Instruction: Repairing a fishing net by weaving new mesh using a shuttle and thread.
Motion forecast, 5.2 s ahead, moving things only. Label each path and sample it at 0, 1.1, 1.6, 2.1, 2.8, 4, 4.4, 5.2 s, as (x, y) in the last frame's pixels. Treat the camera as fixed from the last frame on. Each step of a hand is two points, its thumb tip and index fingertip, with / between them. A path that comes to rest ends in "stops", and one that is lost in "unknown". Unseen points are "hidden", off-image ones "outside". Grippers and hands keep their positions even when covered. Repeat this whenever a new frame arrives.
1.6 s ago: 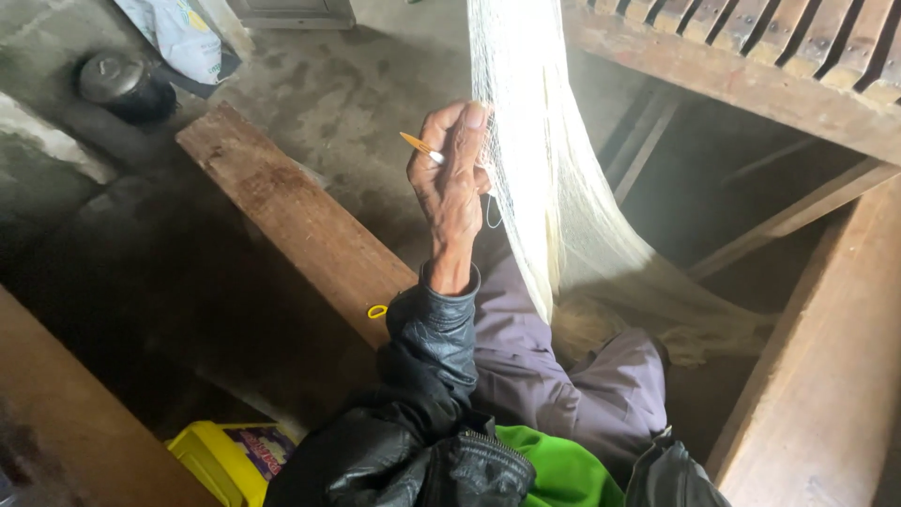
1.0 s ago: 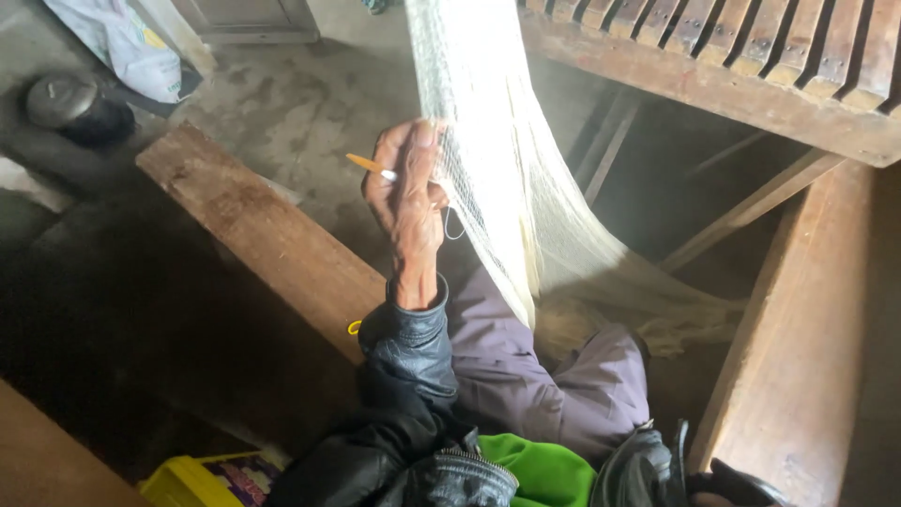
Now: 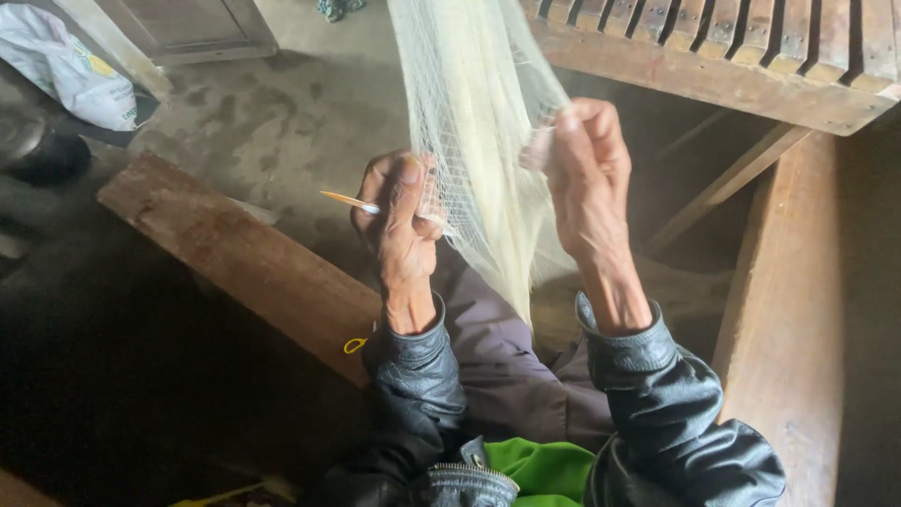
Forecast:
cream fishing net: (489, 176) (530, 156) (550, 156) (566, 146) (594, 140) (585, 141) (576, 142) (585, 143)
orange netting shuttle with white thread: (370, 207) (393, 213) (403, 216) (424, 209) (448, 198) (449, 144) (437, 157) (460, 142)
left hand: (415, 164)/(416, 158) (441, 169)/(438, 173) (452, 174)/(450, 176) (480, 167)/(473, 167) (402, 156)/(445, 163) (512, 106)/(497, 119) (498, 116)/(490, 117) (527, 110)/(518, 109)
right hand: (569, 118)/(560, 116) (642, 64)/(638, 72) (629, 90)/(627, 88) (704, 38)/(705, 39) (720, 36)/(714, 45) (678, 64)/(692, 88) (678, 68)/(693, 86) (645, 81)/(634, 64)

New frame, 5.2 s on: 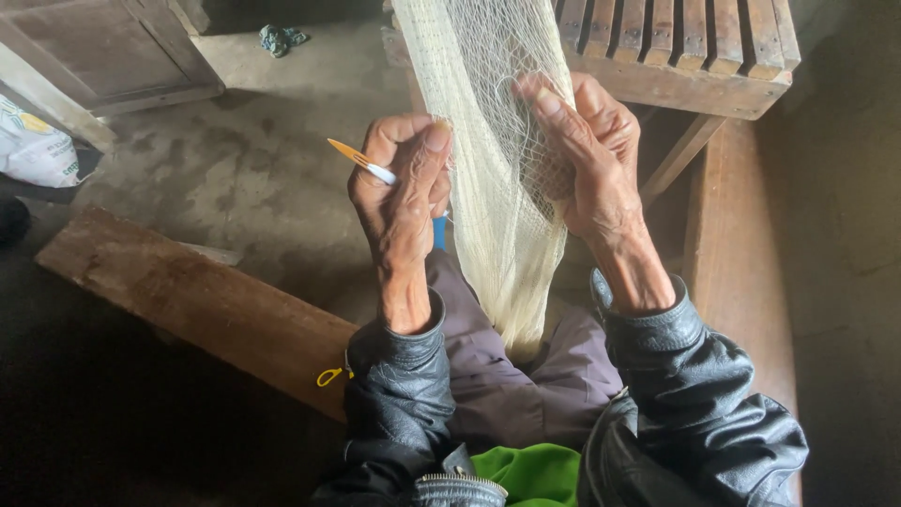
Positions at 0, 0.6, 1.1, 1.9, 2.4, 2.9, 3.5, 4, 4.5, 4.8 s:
cream fishing net: (498, 162) (502, 158) (508, 172) (493, 177) (497, 177) (495, 175) (494, 175) (494, 180) stops
orange netting shuttle with white thread: (383, 173) (442, 143) (485, 131) (462, 130) (473, 124) (472, 110) (470, 105) (472, 88) (469, 119) (454, 119)
left hand: (440, 137)/(434, 136) (437, 161)/(448, 166) (497, 156)/(484, 128) (492, 142)/(478, 117) (492, 139)/(480, 114) (475, 138)/(471, 102) (480, 127)/(451, 83) (465, 110)/(462, 68) (446, 143)/(431, 89) (421, 141)/(407, 98)
right hand: (538, 102)/(529, 87) (538, 109)/(519, 106) (534, 120)/(516, 109) (519, 123)/(502, 112) (521, 121)/(507, 109) (518, 125)/(504, 114) (519, 131)/(501, 120) (506, 143)/(497, 125) (492, 154)/(503, 117) (493, 161)/(502, 122)

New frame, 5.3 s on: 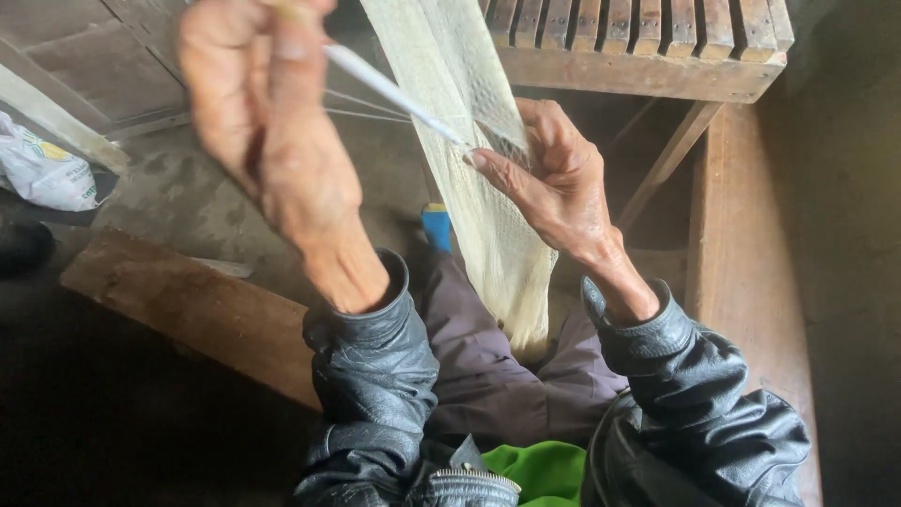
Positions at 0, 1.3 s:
orange netting shuttle with white thread: (363, 73) (442, 89)
left hand: (318, 34)/(297, 10) (388, 275)/(380, 68)
right hand: (476, 163)/(490, 113) (498, 138)/(516, 113)

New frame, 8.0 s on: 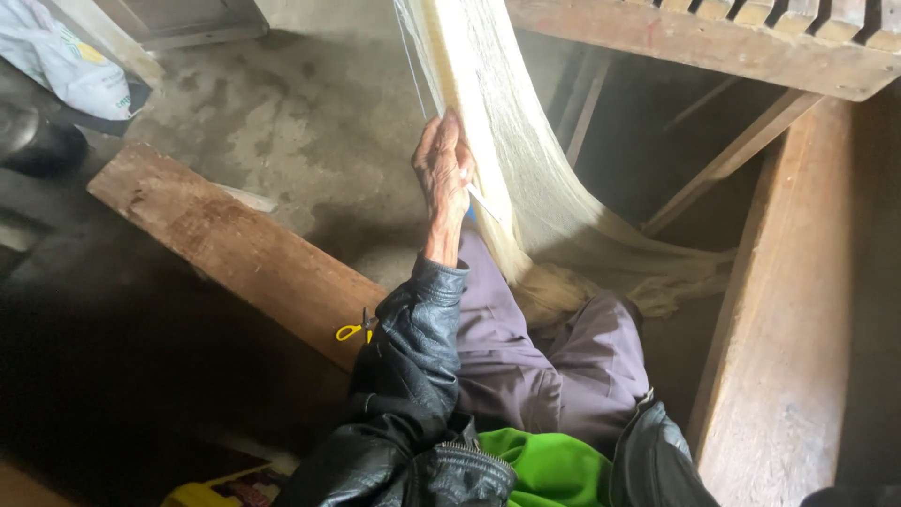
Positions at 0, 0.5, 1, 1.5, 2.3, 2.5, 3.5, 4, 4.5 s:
cream fishing net: (515, 155) (504, 167) (503, 161) (515, 141) (510, 129) (506, 124) (551, 63) (554, 70) (537, 81)
orange netting shuttle with white thread: (472, 190) (471, 193) (468, 193) (491, 223) (501, 241) (499, 249) (470, 308) (418, 298) (453, 88)
left hand: (456, 117)/(458, 118) (456, 120)/(458, 116) (451, 116)/(451, 113) (488, 140)/(493, 142) (498, 154)/(506, 169) (508, 170)/(508, 186) (433, 227)/(450, 239) (402, 220)/(415, 227) (495, 75)/(494, 58)

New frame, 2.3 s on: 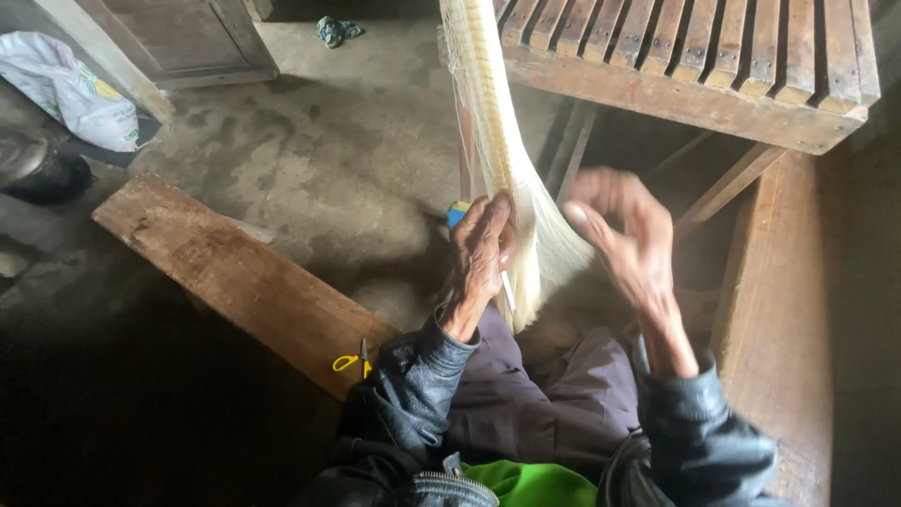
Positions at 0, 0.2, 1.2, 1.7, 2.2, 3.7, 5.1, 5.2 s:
cream fishing net: (512, 176) (511, 173) (553, 123) (554, 127) (538, 136) (515, 151) (507, 157) (506, 156)
orange netting shuttle with white thread: (504, 279) (504, 287) (476, 344) (423, 334) (461, 139) (406, 225) (407, 244) (406, 240)
left hand: (501, 198)/(508, 211) (511, 213)/(511, 228) (440, 265)/(457, 277) (409, 258)/(422, 265) (500, 129)/(499, 115) (403, 176)/(415, 186) (415, 198)/(414, 184) (417, 194)/(415, 178)
right hand: (565, 207)/(575, 185) (462, 144)/(492, 79) (591, 85)/(594, 123) (608, 99)/(580, 99) (597, 105)/(571, 124) (634, 105)/(637, 94) (555, 149)/(545, 96) (558, 163)/(550, 121)

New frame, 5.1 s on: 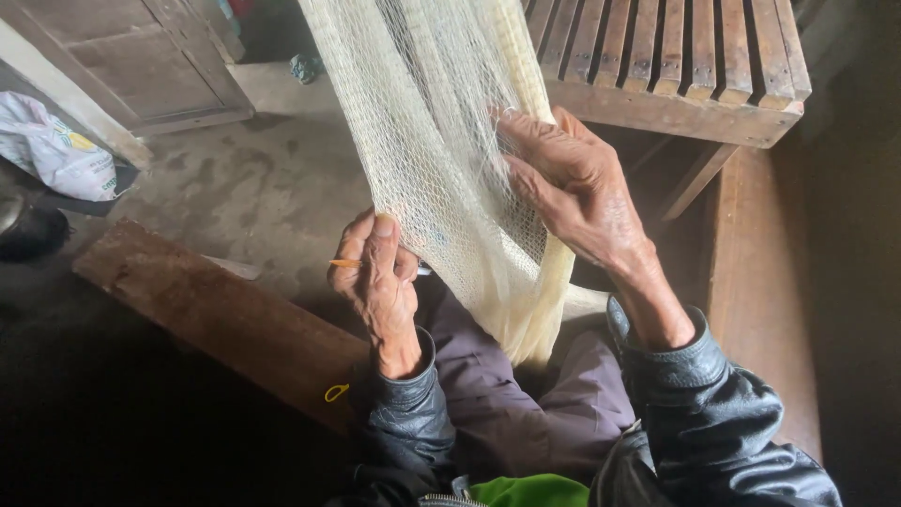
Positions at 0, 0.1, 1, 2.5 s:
cream fishing net: (465, 176) (464, 175) (477, 170) (423, 110)
orange netting shuttle with white thread: (380, 266) (379, 263) (411, 205) (366, 189)
left hand: (384, 222)/(382, 209) (385, 218)/(383, 203) (438, 160)/(437, 160) (392, 139)/(391, 143)
right hand: (505, 166)/(490, 118) (511, 178)/(499, 140) (455, 199)/(460, 91) (432, 143)/(461, 58)

